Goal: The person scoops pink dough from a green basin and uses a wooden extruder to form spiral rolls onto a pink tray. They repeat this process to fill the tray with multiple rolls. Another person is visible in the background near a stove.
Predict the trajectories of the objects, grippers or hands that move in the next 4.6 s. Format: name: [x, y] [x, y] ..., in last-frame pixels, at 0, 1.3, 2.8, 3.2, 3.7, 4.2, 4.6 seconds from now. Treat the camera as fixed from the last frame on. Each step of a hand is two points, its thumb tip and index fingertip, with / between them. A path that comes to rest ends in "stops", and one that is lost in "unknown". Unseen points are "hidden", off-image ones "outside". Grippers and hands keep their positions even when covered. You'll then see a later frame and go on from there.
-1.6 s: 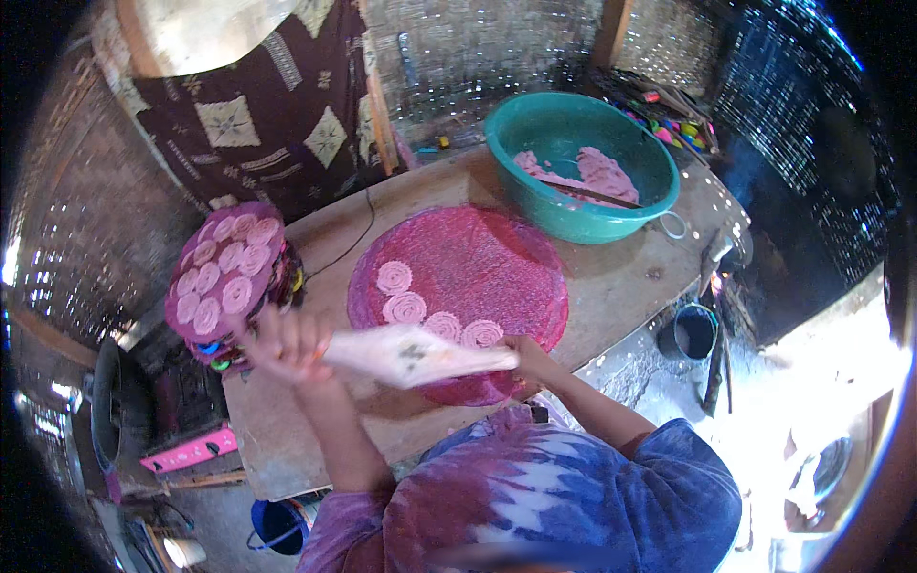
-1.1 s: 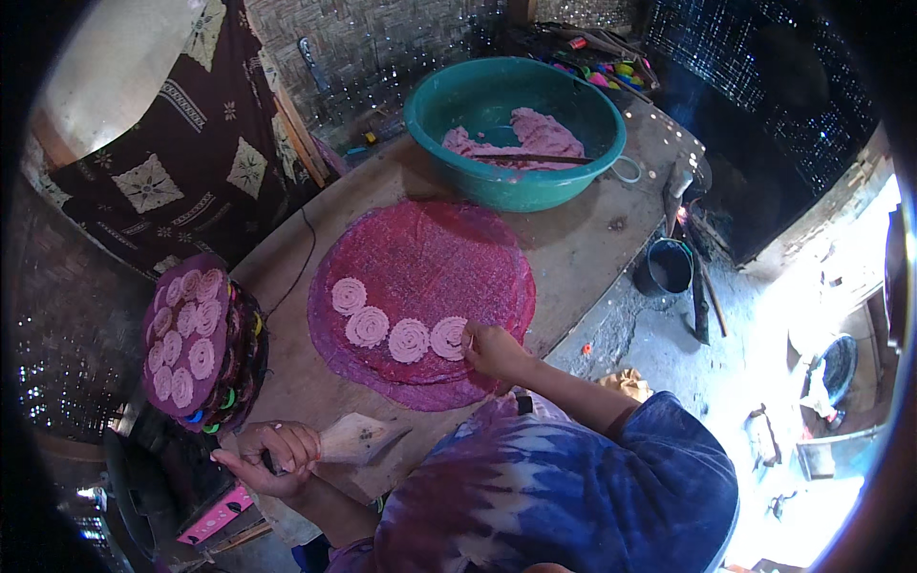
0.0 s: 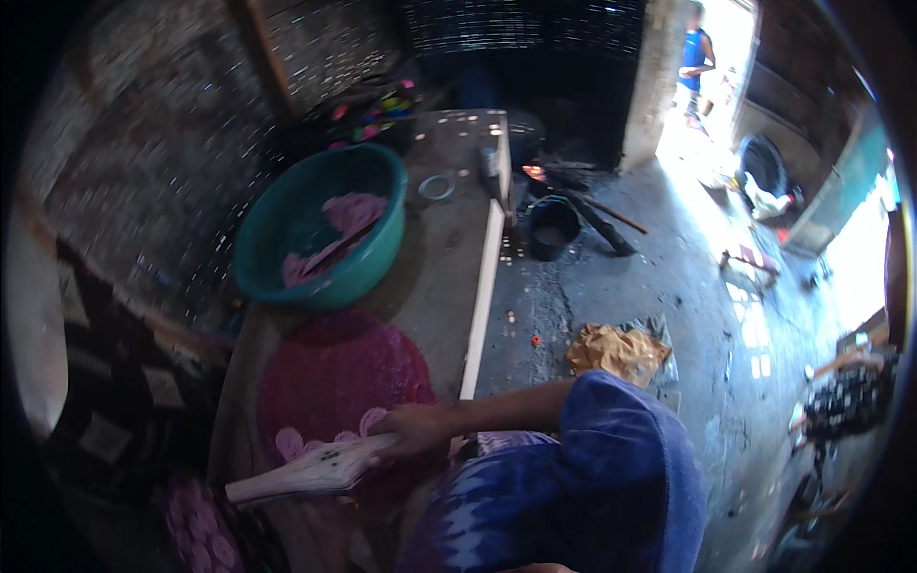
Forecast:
wooden extruder handle with white plunger: [330, 464] [348, 453] [285, 349] [218, 314] [231, 360] [236, 369] [234, 337]
wooden extruder handle with copper barrel: [327, 491] [311, 466] [236, 344] [300, 247] [247, 254] [262, 265] [245, 231]
flat wooden spatula: [341, 246] [341, 246] [339, 195] [331, 186] [329, 152] [333, 178] [281, 189]
left hand: [275, 484]/[289, 456] [320, 471]/[312, 459] [259, 311]/[234, 320] [284, 235]/[266, 231] [224, 257]/[238, 251] [280, 259]/[258, 252] [255, 221]/[236, 220]
right hand: [373, 466]/[376, 449] [290, 428]/[219, 397] [358, 173]/[345, 174] [350, 164]/[349, 168] [382, 146]/[346, 140] [372, 170]/[344, 167] [336, 210]/[300, 185]

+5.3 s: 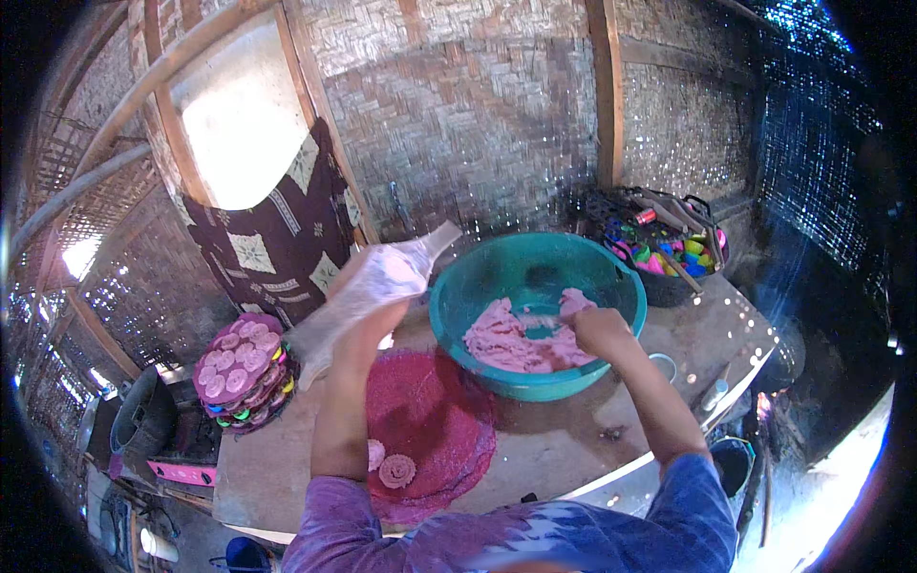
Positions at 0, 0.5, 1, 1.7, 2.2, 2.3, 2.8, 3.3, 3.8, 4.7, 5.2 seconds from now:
wooden extruder handle with white plunger: [344, 344] [466, 398] [471, 366] [490, 382] [610, 317] [613, 309] [535, 352] [486, 398] [454, 427] [381, 456] [338, 387]
wooden extruder handle with copper barrel: [380, 284] [351, 312] [405, 425] [433, 436] [548, 339] [553, 332] [458, 385] [435, 406] [411, 437] [329, 472] [319, 437]
flat wooden spatula: [552, 321] [592, 337] stops
round pink mesh tray: [411, 433] [411, 433] [411, 433] [411, 433] [413, 433] [415, 433] [402, 438] [388, 448] [385, 431] [392, 435] [392, 435]
left hand: [411, 276]/[398, 270] [371, 325]/[377, 319] [440, 441]/[443, 425] [427, 458]/[430, 436] [376, 488]/[370, 488] [379, 487]/[375, 488] [358, 478]/[350, 473] [374, 463]/[363, 458] [361, 453]/[349, 448] [233, 410]/[271, 362] [234, 362]/[264, 316]
right hand: [576, 334]/[565, 324] [519, 363]/[450, 397] [490, 443]/[477, 348] [546, 414]/[489, 432] [598, 378]/[541, 388] [599, 379]/[543, 388] [545, 437]/[497, 439] [522, 453]/[484, 453] [500, 491]/[466, 491] [424, 506]/[398, 512] [409, 393]/[382, 467]

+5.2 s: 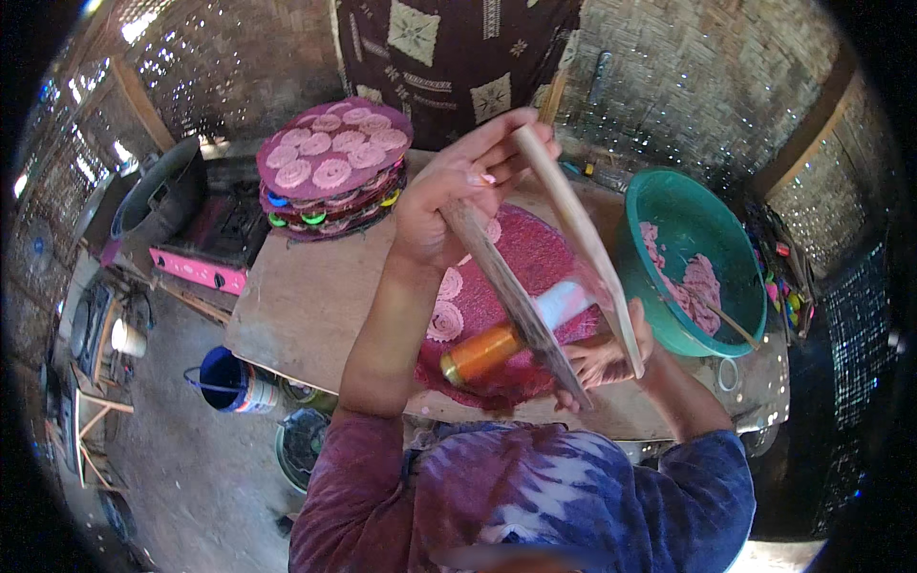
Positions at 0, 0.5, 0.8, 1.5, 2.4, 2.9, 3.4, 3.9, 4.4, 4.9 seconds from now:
wooden extruder handle with white plunger: [595, 265] [505, 284] [507, 274] [507, 276] [486, 282] [495, 294] [546, 293] [558, 292] [554, 287] [543, 314]
wooden extruder handle with copper barrel: [524, 315] [485, 315] [487, 307] [486, 303] [471, 315] [476, 324] [531, 320] [541, 316] [536, 310] [530, 337]
left hand: [468, 163]/[527, 117] [391, 233]/[416, 232] [380, 228]/[408, 226] [369, 215]/[403, 216] [341, 225]/[365, 231] [334, 218]/[363, 226] [440, 233]/[471, 236] [432, 225]/[470, 223] [431, 212]/[467, 215] [434, 234]/[457, 244]
right hand: [632, 298]/[545, 363] [543, 300]/[532, 333] [548, 294]/[537, 328] [547, 300]/[539, 336] [478, 322]/[464, 343] [487, 334]/[478, 349] [582, 303]/[565, 345] [594, 302]/[577, 340] [590, 304]/[586, 346] [581, 317]/[541, 329]

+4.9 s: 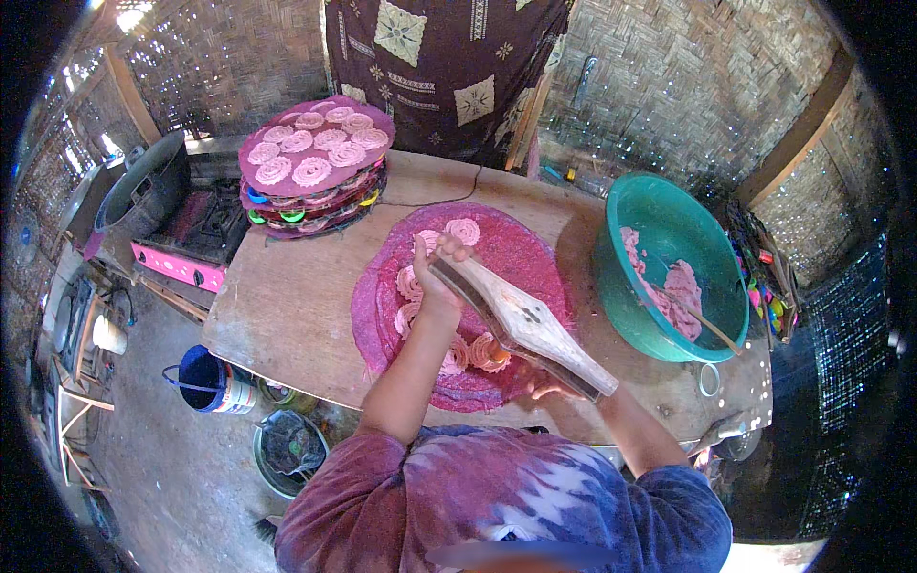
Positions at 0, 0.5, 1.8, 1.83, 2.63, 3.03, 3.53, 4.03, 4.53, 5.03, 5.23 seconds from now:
wooden extruder handle with white plunger: [521, 318] [525, 312] [483, 275] [486, 277] [470, 273] [488, 270] [512, 267] [531, 270] [491, 356] [575, 342] [589, 335]
wooden extruder handle with copper barrel: [507, 341] [508, 336] [469, 298] [472, 300] [458, 295] [473, 287] [494, 279] [512, 282] [457, 377] [486, 324] [487, 308]
left hand: [411, 236]/[434, 246] [402, 220]/[421, 235] [361, 214]/[394, 218] [362, 217]/[394, 221] [360, 202]/[392, 205] [440, 288]/[431, 280] [450, 321]/[451, 318] [464, 305]/[454, 277] [512, 388]/[518, 352] [520, 375]/[533, 347] [509, 366]/[525, 342]
right hand: [559, 321]/[519, 333] [513, 357]/[493, 345] [519, 273]/[528, 319] [519, 278]/[529, 325] [505, 277]/[514, 323] [521, 283]/[509, 324] [541, 282]/[520, 321] [561, 287]/[541, 328] [544, 321]/[548, 337] [512, 448]/[465, 406] [506, 440]/[472, 424]

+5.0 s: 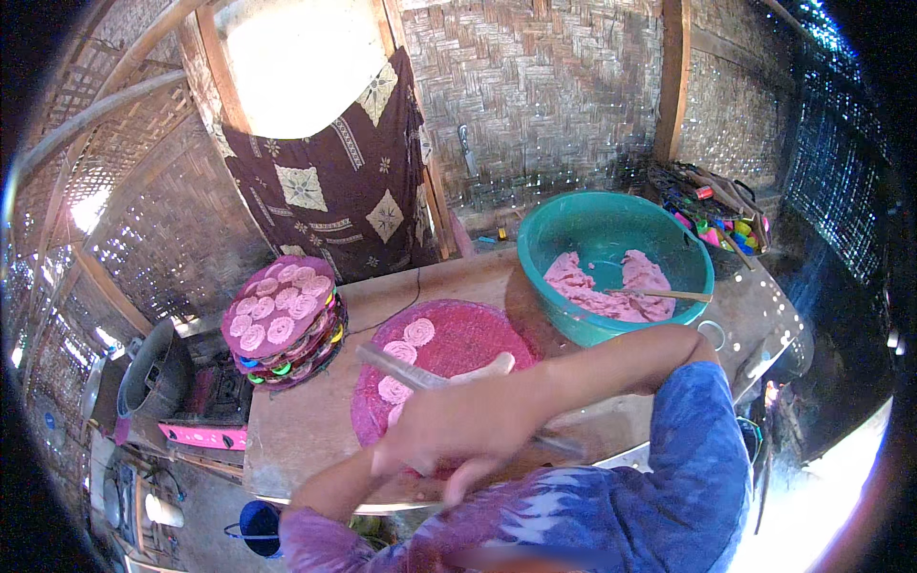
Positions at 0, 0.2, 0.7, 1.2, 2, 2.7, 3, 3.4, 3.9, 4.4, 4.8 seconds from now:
wooden extruder handle with white plunger: [473, 384] [473, 375] [565, 285] [446, 312] [467, 270] [387, 278] [369, 307] [345, 335] [347, 329] [349, 337] [344, 329]
wooden extruder handle with copper barrel: [451, 394] [442, 381] [381, 363] [367, 328] [416, 272] [488, 255] [481, 262] [405, 242] [445, 274] [404, 246] [416, 245]
flat wooden spatula: [665, 294] [665, 294] [665, 294] [674, 301] [657, 299] [586, 237] [557, 229] [529, 207] [535, 273] [460, 282] [470, 272]
left hand: [495, 424]/[501, 399] [478, 420]/[488, 397] [412, 361]/[411, 344] [396, 307]/[372, 286] [452, 256]/[431, 246] [485, 249]/[473, 234] [488, 262]/[471, 243] [430, 239]/[423, 229] [460, 280]/[440, 263] [417, 247]/[405, 238] [431, 242]/[421, 235]
right hand: [450, 477]/[400, 453] [435, 470]/[397, 461] [641, 199]/[644, 195] [666, 302]/[667, 294] [657, 303]/[660, 297] [642, 236]/[630, 223] [544, 256]/[527, 231] [571, 239]/[554, 216] [539, 287]/[520, 264] [508, 315]/[478, 273] [521, 319]/[496, 277]

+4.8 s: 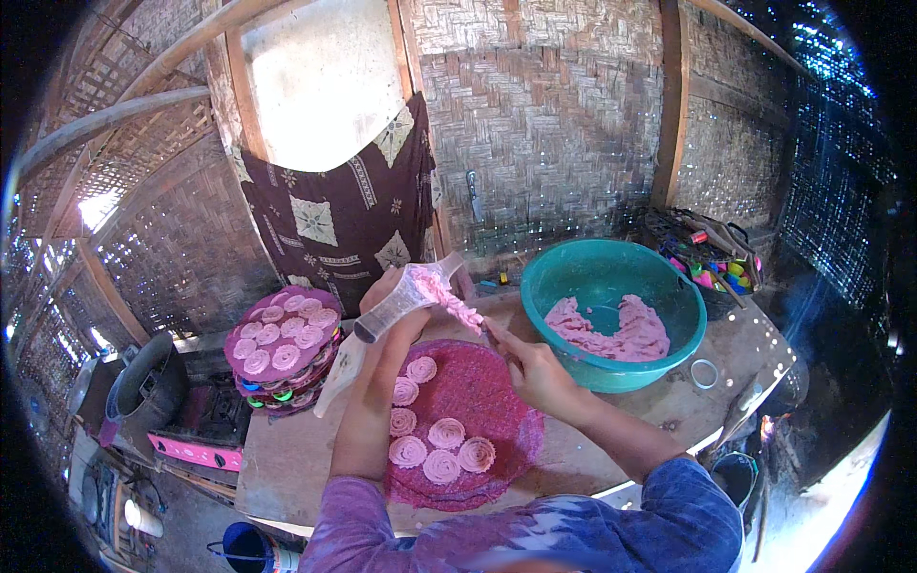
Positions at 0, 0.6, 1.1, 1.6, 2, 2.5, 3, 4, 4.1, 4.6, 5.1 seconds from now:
wooden extruder handle with white plunger: [344, 367] [353, 362] [493, 387] [494, 347] [461, 390] [461, 316] [428, 347] [423, 349] [433, 348] [443, 346] [421, 343]
wooden extruder handle with copper barrel: [415, 289] [386, 276] [384, 286] [430, 415] [470, 434] [425, 388] [430, 378] [423, 375] [437, 374] [446, 374] [425, 372]
flat wooden spatula: [468, 317] [582, 295] [648, 351] stops
left hand: [429, 288]/[420, 280] [409, 276]/[391, 263] [402, 293]/[406, 297] [465, 438]/[459, 403] [496, 450]/[494, 419] [312, 296]/[375, 226] [357, 344]/[368, 331] [337, 343]/[352, 332] [349, 342]/[363, 332] [356, 344]/[361, 335] [326, 335]/[330, 326]
right hand: [514, 360]/[491, 321] [610, 329]/[602, 313] [528, 345]/[461, 385] [503, 401]/[496, 337] [487, 436]/[468, 380] [545, 354]/[489, 427] [449, 348]/[461, 378] [449, 354]/[461, 375] [457, 352]/[471, 372] [475, 358]/[460, 380] [420, 376]/[418, 355]

